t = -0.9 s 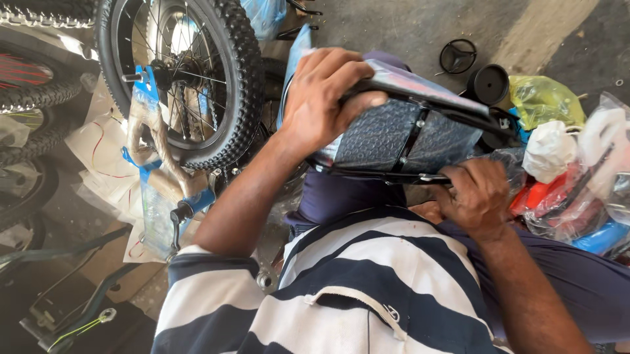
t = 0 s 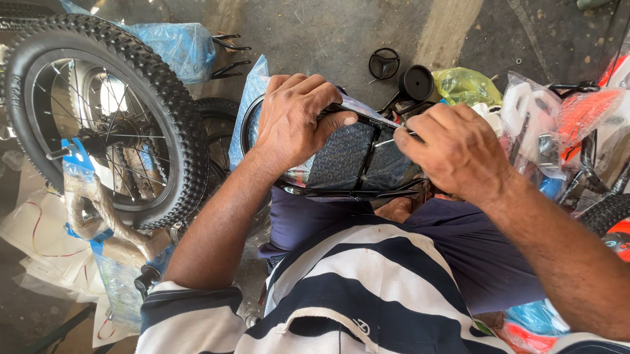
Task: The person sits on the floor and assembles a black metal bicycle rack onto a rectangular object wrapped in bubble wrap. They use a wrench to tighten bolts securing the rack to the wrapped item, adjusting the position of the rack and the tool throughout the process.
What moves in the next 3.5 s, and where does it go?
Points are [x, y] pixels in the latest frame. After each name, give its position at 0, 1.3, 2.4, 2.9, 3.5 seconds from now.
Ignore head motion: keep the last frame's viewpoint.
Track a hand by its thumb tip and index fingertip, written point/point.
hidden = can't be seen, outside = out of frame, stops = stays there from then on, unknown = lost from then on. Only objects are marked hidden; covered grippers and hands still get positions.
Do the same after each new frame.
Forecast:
right hand: [415, 143]/[403, 135] [415, 133]/[416, 134] [404, 152]/[416, 162] [417, 135]/[421, 137] [413, 139]/[430, 143]

